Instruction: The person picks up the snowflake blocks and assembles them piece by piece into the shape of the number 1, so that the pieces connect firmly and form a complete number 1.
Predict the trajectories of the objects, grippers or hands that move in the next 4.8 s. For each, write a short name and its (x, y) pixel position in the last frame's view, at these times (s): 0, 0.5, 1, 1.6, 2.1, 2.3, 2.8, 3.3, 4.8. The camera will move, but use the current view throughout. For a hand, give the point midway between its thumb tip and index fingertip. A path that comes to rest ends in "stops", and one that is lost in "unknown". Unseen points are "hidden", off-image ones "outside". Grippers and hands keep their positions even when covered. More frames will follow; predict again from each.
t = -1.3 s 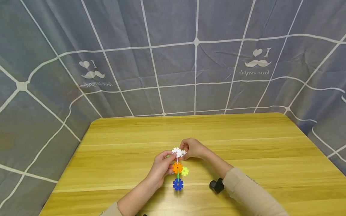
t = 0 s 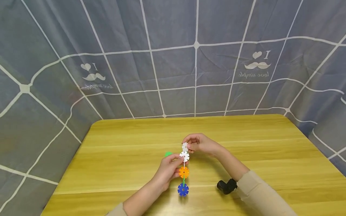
snowflake block chain (blue, green, orange, white): (184, 172) (183, 173) (182, 174) (181, 176) (181, 175) (182, 174) (180, 175) (181, 176) (174, 176)
white snowflake block: (185, 147) (183, 149) (182, 151) (181, 153) (181, 153) (182, 152) (182, 152) (182, 153) (173, 154)
left hand: (183, 159) (183, 159) (182, 160) (181, 161) (181, 161) (181, 160) (180, 158) (181, 157) (173, 154)
right hand: (183, 146) (181, 147) (180, 148) (179, 151) (178, 150) (179, 150) (180, 150) (179, 151) (180, 163)

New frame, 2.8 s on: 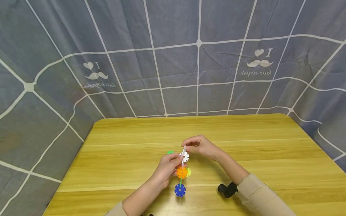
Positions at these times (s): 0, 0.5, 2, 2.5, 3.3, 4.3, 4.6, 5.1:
snowflake block chain (blue, green, orange, white): (182, 173) (183, 174) (176, 174) (173, 173) (172, 173) (169, 175) stops
white snowflake block: (184, 150) (184, 152) (176, 152) (172, 151) (171, 150) (169, 152) (170, 152) (172, 153)
yellow snowflake block: (189, 172) (189, 172) (189, 172) (185, 171) (188, 167) (178, 147) (176, 144) (174, 145)
left hand: (182, 157) (183, 155) (175, 152) (172, 151) stops
right hand: (182, 148) (181, 149) (183, 161) (183, 172) (185, 168) (175, 146) (172, 142) (171, 142)

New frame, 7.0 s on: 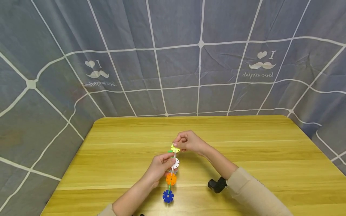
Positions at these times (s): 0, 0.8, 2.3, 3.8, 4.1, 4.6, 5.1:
snowflake block chain (blue, green, orange, white): (171, 179) (172, 180) (172, 176) (165, 178) (161, 178) (159, 178) (158, 179)
white snowflake block: (175, 155) (176, 157) (176, 153) (166, 155) (163, 155) (160, 155) (160, 156)
yellow snowflake block: (176, 148) (176, 149) (177, 146) (167, 148) (163, 148) stops
left hand: (174, 157) (175, 158) (173, 152) (166, 149) (162, 150) stops
right hand: (172, 146) (173, 147) (177, 144) (174, 150) (172, 157) (169, 169) (170, 172)

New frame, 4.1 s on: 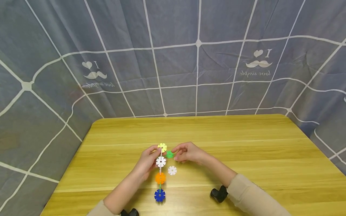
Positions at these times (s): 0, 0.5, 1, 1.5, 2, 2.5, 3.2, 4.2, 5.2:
snowflake block chain (blue, green, orange, white): (161, 178) (158, 178) (158, 179) (157, 179) (159, 180) (162, 182) (164, 183) (166, 183) (166, 186)
white snowflake block: (162, 155) (159, 155) (159, 156) (159, 156) (161, 157) (164, 158) (167, 158) (169, 159) (171, 161)
yellow snowflake block: (162, 148) (160, 148) (160, 148) (160, 149) (162, 150) (166, 151) (169, 151) (171, 152) (173, 154)
white snowflake block: (172, 170) (172, 170) (172, 170) (171, 166) (172, 152) (172, 144) (172, 142) (172, 143) (172, 146)
left hand: (161, 150) (158, 151) (158, 151) (158, 151) (161, 152) (164, 153) (167, 153) (170, 153) (171, 157)
right hand: (171, 157) (168, 169) (170, 172) (169, 167) (169, 153) (170, 144) (171, 142) (171, 143) (170, 145)

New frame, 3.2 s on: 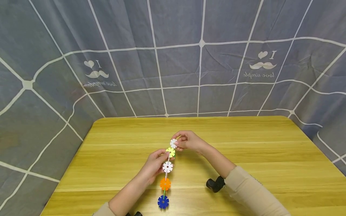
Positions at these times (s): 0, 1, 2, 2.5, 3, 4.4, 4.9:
snowflake block chain (blue, green, orange, white): (165, 184) (167, 185) (168, 188) (168, 186) (170, 185) (172, 189) (167, 187)
white snowflake block: (174, 143) (174, 144) (174, 148) (173, 146) (173, 146) (173, 149) (167, 148)

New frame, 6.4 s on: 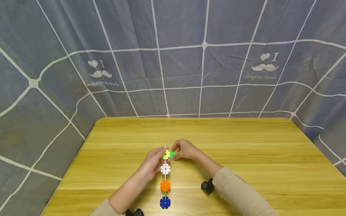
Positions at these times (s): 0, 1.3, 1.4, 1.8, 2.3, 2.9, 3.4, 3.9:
snowflake block chain (blue, green, orange, white): (165, 186) (168, 186) (168, 185) (170, 185) (171, 185) (172, 185) (173, 186) (174, 187)
white snowflake block: (165, 161) (168, 161) (168, 161) (170, 160) (172, 160) (174, 161) stops
yellow snowflake block: (167, 154) (169, 154) (169, 153) (171, 153) (173, 152) (175, 154) stops
white snowflake block: (165, 147) (167, 147) (169, 146) (170, 145) (173, 145) (175, 147) stops
green snowflake block: (173, 155) (178, 145) (177, 143) (176, 137) (175, 138) (175, 139) stops
left hand: (165, 149) (167, 148) (168, 148) (170, 148) (172, 147) stops
right hand: (171, 156) (175, 145) (175, 142) (174, 135) (173, 136) stops

